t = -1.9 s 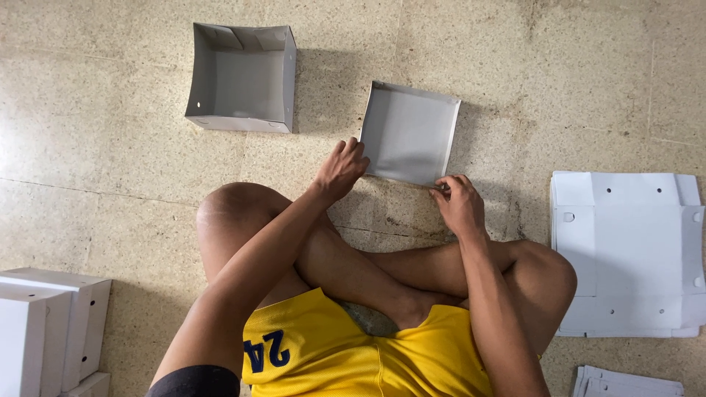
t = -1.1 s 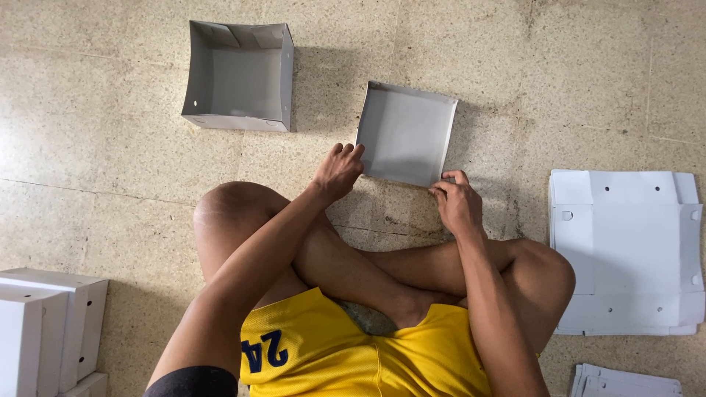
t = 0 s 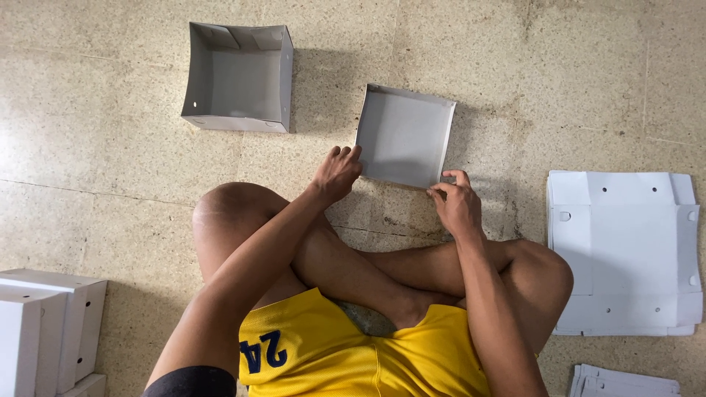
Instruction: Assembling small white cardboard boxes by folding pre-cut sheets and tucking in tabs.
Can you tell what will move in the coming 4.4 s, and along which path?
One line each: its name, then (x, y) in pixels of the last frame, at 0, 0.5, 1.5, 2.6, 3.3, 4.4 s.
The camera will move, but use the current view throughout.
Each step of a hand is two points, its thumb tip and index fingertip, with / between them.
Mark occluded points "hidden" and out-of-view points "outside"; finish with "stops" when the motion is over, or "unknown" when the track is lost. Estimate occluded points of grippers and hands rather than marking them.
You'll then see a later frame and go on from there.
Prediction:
shallow white cardboard box lid: (404, 137) (407, 136) (400, 138) (379, 130) (394, 129) (403, 133)
left hand: (349, 175)/(350, 172) (353, 175)/(354, 155) (351, 180)/(346, 169) (359, 164)/(348, 125) (357, 177)/(344, 139) (351, 171)/(349, 168)
right hand: (432, 189)/(436, 189) (431, 191)/(432, 187) (427, 192)/(439, 182) (438, 188)/(429, 171) (432, 189)/(445, 163) (427, 188)/(434, 178)

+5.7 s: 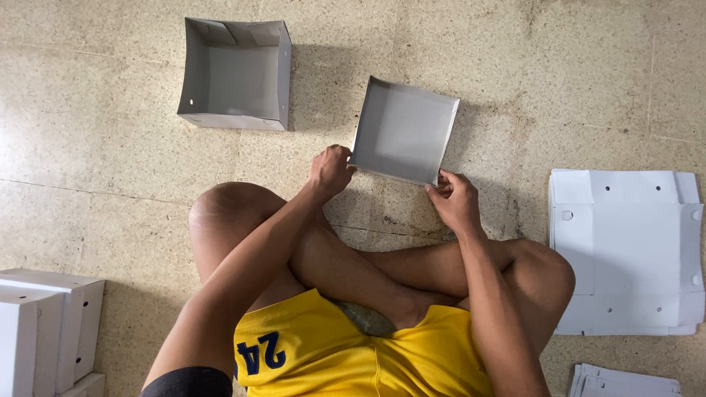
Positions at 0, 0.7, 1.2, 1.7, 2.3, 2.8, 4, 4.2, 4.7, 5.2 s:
shallow white cardboard box lid: (405, 131) (405, 134) (405, 133) (388, 123) (400, 131) (403, 134) (418, 139) (419, 142) (423, 152) (506, 153)
deep white cardboard box base: (236, 75) (236, 75) (236, 75) (236, 75) (236, 75) (236, 75) (236, 75) (236, 75) (308, 101) (388, 144)
left hand: (352, 171)/(349, 159) (355, 174)/(355, 168) (352, 169)/(350, 166) (359, 152)/(325, 142) (359, 168)/(344, 154) (353, 173)/(352, 163) (326, 123)/(300, 99) (299, 124)/(274, 108) (351, 153)/(350, 149) (406, 208)/(402, 202)
right hand: (428, 190)/(442, 174) (433, 189)/(437, 175) (431, 186)/(438, 178) (432, 194)/(422, 197) (425, 191)/(444, 166) (429, 188)/(436, 177) (464, 170)/(462, 170) (462, 176)/(456, 169) (465, 175)/(461, 175) (541, 177)/(537, 180)

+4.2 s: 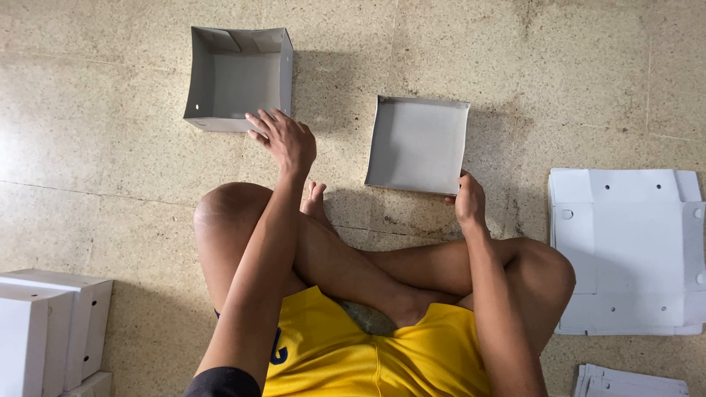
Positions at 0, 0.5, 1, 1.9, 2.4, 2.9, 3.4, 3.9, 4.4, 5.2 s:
shallow white cardboard box lid: (417, 146) (421, 155) (503, 154) (508, 110) (409, 70) (396, 112) (408, 139) (405, 146) (412, 133) (378, 120)
deep white cardboard box base: (239, 81) (308, 106) (386, 146) (389, 152) (387, 149) (387, 159) (396, 172) (398, 177) (414, 163) (398, 139)
left hand: (299, 129)/(275, 114) (350, 157)/(350, 153) (406, 210)/(401, 204) (375, 194)/(358, 145) (377, 190)/(361, 145) (372, 188)/(354, 141) (367, 181)/(336, 144) (359, 187)/(355, 139) (373, 179)/(361, 140) (367, 174)/(372, 139)
right hand: (460, 177)/(455, 172) (462, 177)/(459, 177) (537, 178)/(534, 180) (548, 136)/(555, 124) (441, 84)/(444, 61) (427, 140)/(421, 116) (411, 196)/(418, 174) (398, 210)/(416, 170) (430, 192)/(479, 165) (396, 186)/(413, 165)

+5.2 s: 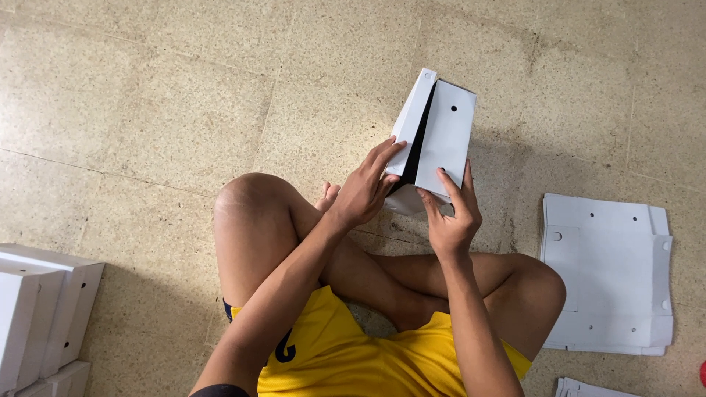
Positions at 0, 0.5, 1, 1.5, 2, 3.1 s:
shallow white cardboard box lid: (410, 124) (410, 126) (402, 149) (417, 134) (423, 141) (413, 162)
deep white cardboard box base: (438, 143) (437, 138) (429, 159) (440, 150) (447, 158) hidden
left hand: (395, 175)/(403, 141) (405, 184)/(409, 148) (398, 173)/(394, 148) (397, 197)/(400, 158) (387, 197)/(405, 159) (399, 212)/(416, 184)
right hand: (418, 189)/(438, 170) (408, 188)/(426, 168) (431, 183)/(436, 166) (421, 205)/(448, 174) (443, 205)/(457, 164) (445, 201)/(479, 186)

